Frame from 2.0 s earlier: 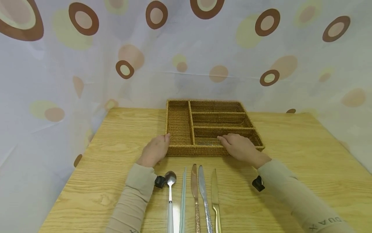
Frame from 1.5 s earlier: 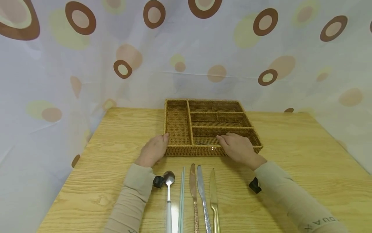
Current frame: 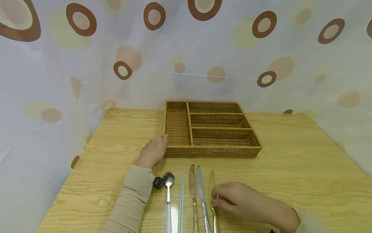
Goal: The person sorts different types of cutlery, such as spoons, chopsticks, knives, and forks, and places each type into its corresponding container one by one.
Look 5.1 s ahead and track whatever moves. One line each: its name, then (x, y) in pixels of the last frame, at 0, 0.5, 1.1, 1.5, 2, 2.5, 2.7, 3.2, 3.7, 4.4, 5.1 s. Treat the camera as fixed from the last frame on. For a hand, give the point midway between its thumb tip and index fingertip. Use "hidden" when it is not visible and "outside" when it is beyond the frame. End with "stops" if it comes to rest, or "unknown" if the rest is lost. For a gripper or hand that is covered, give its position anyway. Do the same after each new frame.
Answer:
gold knife: (213, 204) (213, 205) (224, 205) (226, 203) (227, 203) (228, 199) (230, 190) (226, 146) (222, 122) (217, 121) (218, 121)
right hand: (216, 197) (219, 220) (223, 218) (224, 215) (229, 214) (232, 208) (236, 201) (238, 155) (229, 127) (222, 123) (222, 123)

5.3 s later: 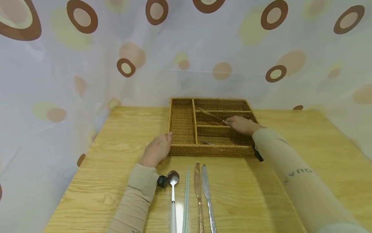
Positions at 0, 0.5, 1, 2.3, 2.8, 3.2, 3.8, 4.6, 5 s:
silver knife: (209, 201) (209, 201) (209, 201) (209, 203) (210, 204) (217, 204) (224, 203) (232, 199) (236, 198)
right hand: (228, 122) (227, 123) (227, 120) (211, 221) (216, 227) (221, 223) (236, 217) (251, 214) (252, 213)

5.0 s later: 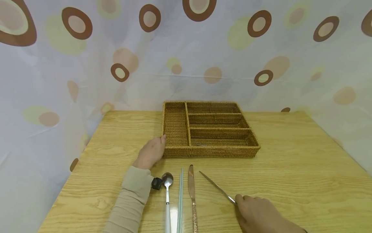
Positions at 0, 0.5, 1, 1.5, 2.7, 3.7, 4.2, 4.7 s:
silver knife: (228, 197) (232, 195) (227, 178) (225, 163) (226, 123) hidden hidden hidden
right hand: (244, 210) (244, 204) (243, 184) (239, 167) (234, 127) (222, 125) (222, 128) (223, 130)

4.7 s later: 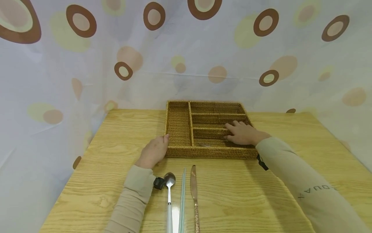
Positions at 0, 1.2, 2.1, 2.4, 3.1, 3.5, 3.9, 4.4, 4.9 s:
copper knife: (196, 202) (196, 202) (196, 204) (198, 204) (207, 202) (215, 200) (213, 200) (214, 204) (223, 202)
right hand: (226, 131) (221, 133) (199, 223) (202, 222) (212, 215) (221, 214) (222, 215) (226, 213) (236, 211)

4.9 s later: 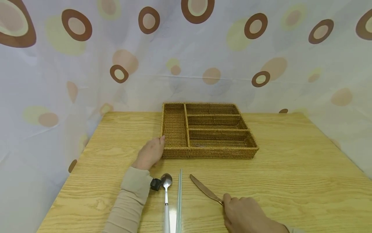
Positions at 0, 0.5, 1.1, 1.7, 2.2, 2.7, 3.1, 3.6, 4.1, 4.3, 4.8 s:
copper knife: (219, 201) (225, 196) (225, 195) (225, 194) (234, 179) (226, 147) (225, 132) (223, 124) hidden hidden hidden
right hand: (232, 209) (236, 205) (237, 205) (236, 204) (243, 183) (242, 152) (236, 134) (231, 126) (225, 126) (224, 127) unknown

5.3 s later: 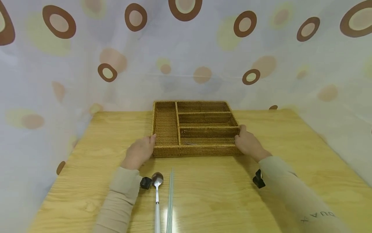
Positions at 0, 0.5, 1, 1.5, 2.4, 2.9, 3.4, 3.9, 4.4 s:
pale blue chopstick: (171, 204) (171, 204) (171, 204) (170, 207) (169, 206) (173, 205) (178, 205) (188, 198) (190, 180)
left hand: (159, 140) (168, 140) (178, 186) (178, 191) (175, 188) (176, 191) (184, 193) (191, 197) (199, 167)

